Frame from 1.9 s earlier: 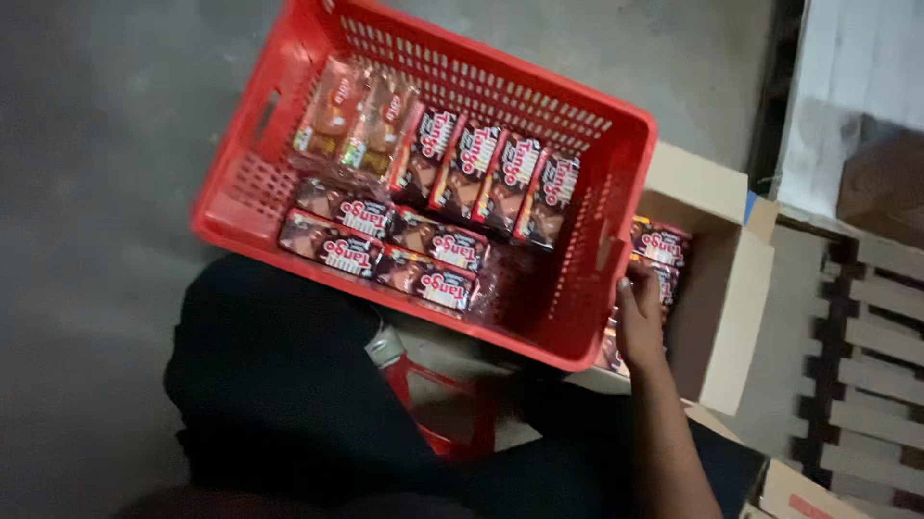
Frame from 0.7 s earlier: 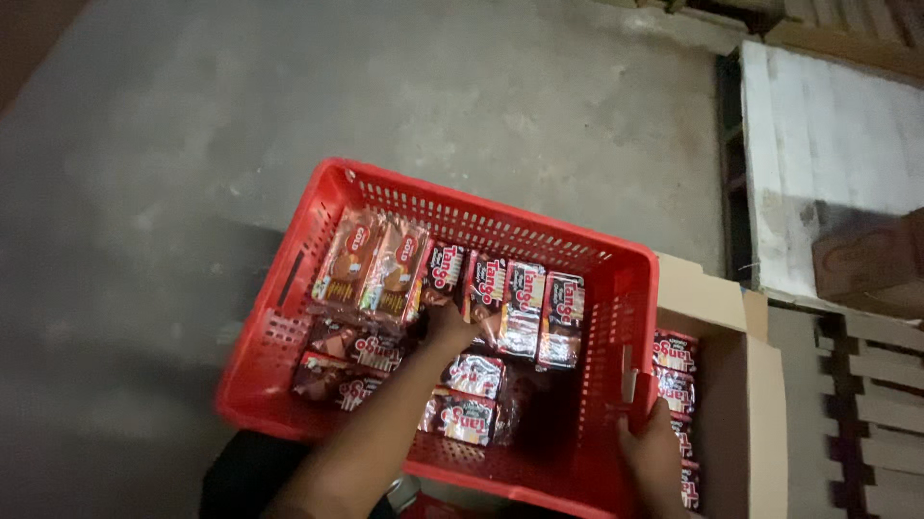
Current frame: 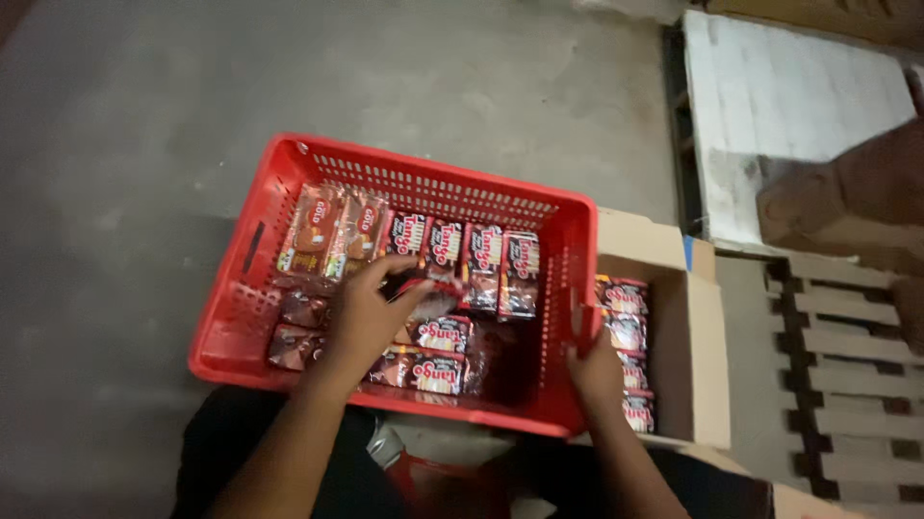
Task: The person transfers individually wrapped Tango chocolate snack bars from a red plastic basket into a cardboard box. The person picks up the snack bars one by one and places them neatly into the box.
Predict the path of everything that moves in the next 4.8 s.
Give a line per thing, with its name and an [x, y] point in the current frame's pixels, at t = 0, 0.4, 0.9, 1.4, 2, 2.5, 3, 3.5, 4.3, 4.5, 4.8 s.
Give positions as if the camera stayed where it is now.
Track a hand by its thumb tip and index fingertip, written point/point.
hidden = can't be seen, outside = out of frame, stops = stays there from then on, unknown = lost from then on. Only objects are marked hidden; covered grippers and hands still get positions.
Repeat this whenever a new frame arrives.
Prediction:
Tango chocolate snack pack: [430, 288] [478, 440] [564, 472] [680, 391] [620, 362] [610, 361] [616, 358] [616, 359] [629, 364] stops
left hand: [429, 296]/[414, 267] [454, 403]/[449, 380] [519, 417]/[524, 407] [473, 440]/[482, 412] [465, 427]/[471, 413] [462, 433]/[470, 413] [459, 439]/[466, 415] [452, 436]/[461, 414] [478, 433]/[477, 413] [495, 430]/[487, 410] [485, 312]/[478, 331]
right hand: [572, 351]/[591, 340] [540, 403]/[534, 384] [579, 477]/[570, 447] [711, 400]/[704, 386] [633, 374]/[622, 351] [625, 368]/[607, 343] [604, 361]/[612, 333] [587, 364]/[618, 337] [584, 316]/[589, 307] stops

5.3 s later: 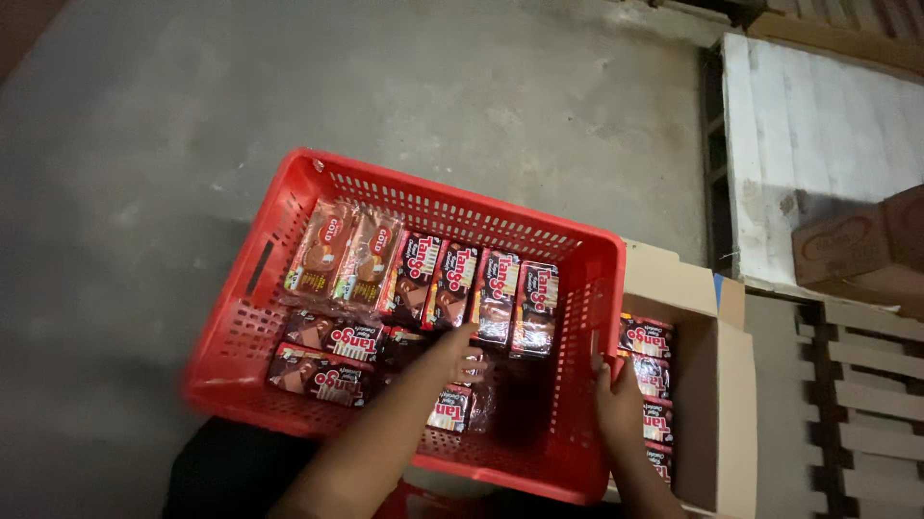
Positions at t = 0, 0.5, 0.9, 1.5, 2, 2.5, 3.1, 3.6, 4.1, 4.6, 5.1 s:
Tango chocolate snack pack: [495, 298] [482, 291] [448, 322] outside outside [665, 388] [631, 373] [633, 375] [637, 368] stops
left hand: [476, 328]/[476, 337] [468, 306]/[457, 312] [435, 352]/[420, 349] [431, 489]/[435, 488] outside/[449, 481] [299, 514]/[315, 427] [298, 497]/[309, 424] [289, 500]/[298, 424] stops
right hand: [605, 365]/[595, 369] [600, 365]/[601, 365] [605, 369]/[612, 367] outside/[509, 475] outside/[631, 516] [681, 410]/[676, 382] [649, 386]/[630, 360] [631, 384]/[627, 347] [611, 388]/[618, 350] [607, 387]/[633, 347] [603, 409]/[635, 369]

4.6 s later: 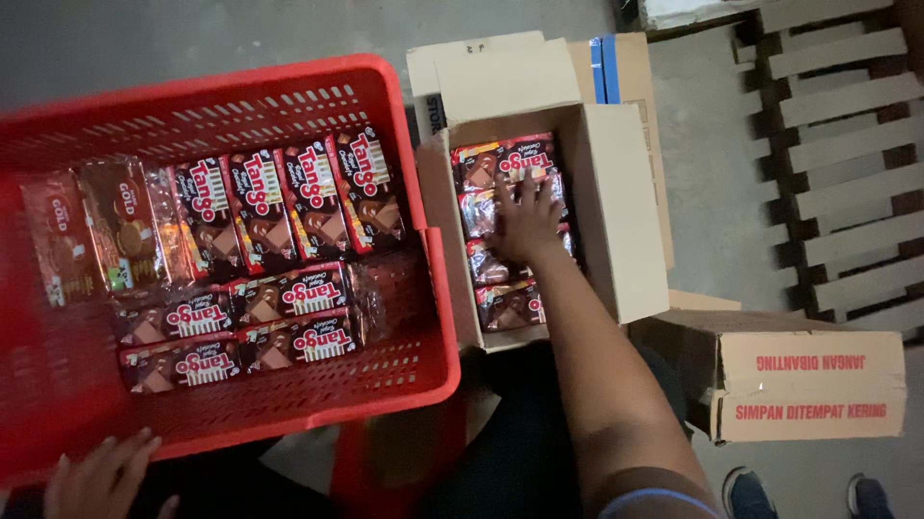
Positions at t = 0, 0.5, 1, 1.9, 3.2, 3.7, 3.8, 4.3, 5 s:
Tango chocolate snack pack: [367, 189] [367, 189] [367, 189] [367, 189] [367, 189] [366, 190] [366, 190] [366, 190] [259, 231]
left hand: [180, 497]/[155, 437] [180, 498]/[156, 436] [178, 500]/[155, 437] [187, 505]/[159, 437] [369, 292]/[377, 233] [379, 256]/[335, 224] [373, 255]/[333, 220] [381, 252]/[337, 225] [254, 257]/[235, 231]
right hand: [484, 243]/[502, 184] [486, 269]/[516, 208] [496, 282]/[506, 216] [459, 254]/[463, 229] [406, 247]/[415, 252] [416, 243]/[421, 241] [415, 243]/[417, 243] [412, 244]/[412, 247] [402, 248]/[417, 256]

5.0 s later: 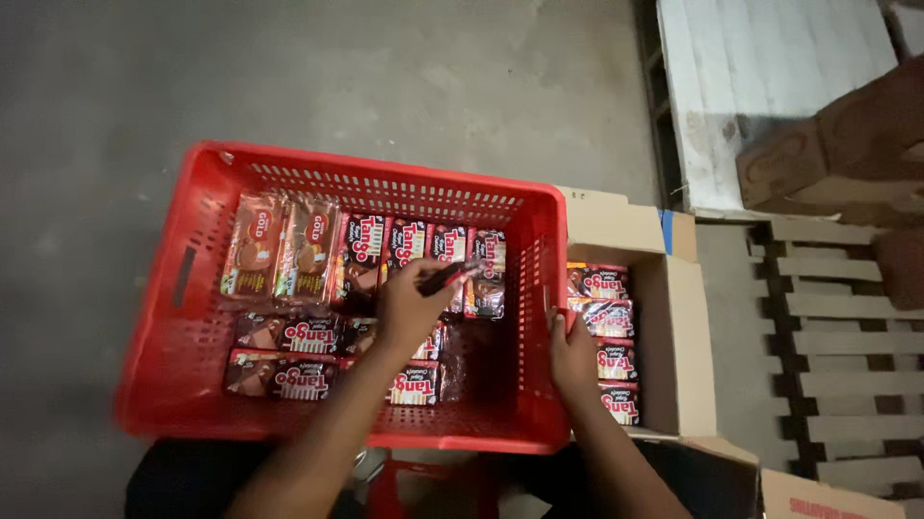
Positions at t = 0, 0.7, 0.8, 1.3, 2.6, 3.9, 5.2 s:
Tango chocolate snack pack: [449, 277] [447, 480] [470, 516] [644, 419] [603, 278] stops
left hand: [453, 294]/[442, 272] [402, 457]/[387, 435] [424, 471]/[414, 454] [433, 477]/[420, 427] [370, 475]/[399, 443] [377, 477]/[399, 444] [401, 473]/[404, 432]
right hand: [556, 317]/[553, 328] [488, 461]/[481, 409] outside/[478, 462] [678, 451]/[683, 432] [608, 284]/[596, 265] [570, 301]/[598, 273] [608, 401]/[605, 397]

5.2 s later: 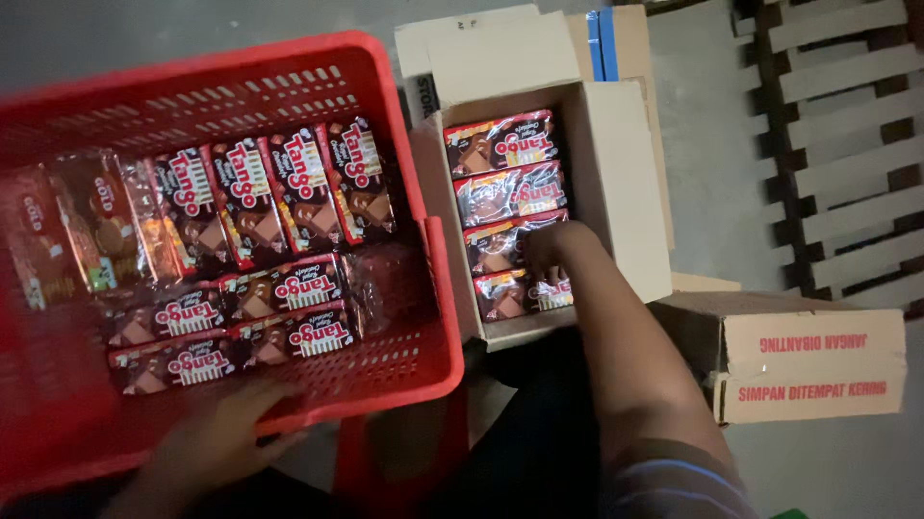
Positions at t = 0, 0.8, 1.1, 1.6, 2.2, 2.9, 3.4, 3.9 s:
Tango chocolate snack pack: [191, 212] [191, 212] [191, 212] [191, 212] [191, 212] [161, 214] [97, 253] [222, 403]
left hand: [303, 443]/[302, 397] [315, 443]/[307, 400] [293, 456]/[295, 394] [223, 305]/[233, 300] [221, 269]/[245, 280] [186, 247]/[204, 254] [112, 289]/[121, 292] [219, 494]/[215, 451]
right hand: [540, 291]/[539, 285] [415, 229]/[437, 202] [399, 249]/[410, 229] [419, 232]/[443, 227] [412, 243]/[415, 236] [411, 241]/[411, 235] [423, 238]/[427, 231] [389, 228]/[418, 232]

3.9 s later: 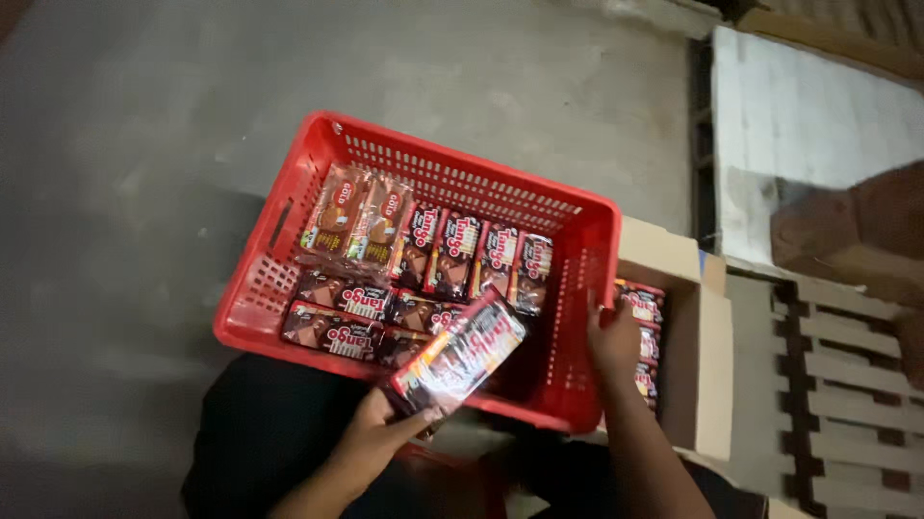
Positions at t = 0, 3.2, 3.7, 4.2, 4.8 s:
Tango chocolate snack pack: [458, 356] [617, 402] [611, 400] [637, 404] [637, 404]
right hand: [596, 305]/[606, 317] [608, 410]/[602, 387] [608, 395]/[599, 381] [625, 352]/[625, 333] [584, 339]/[610, 305]

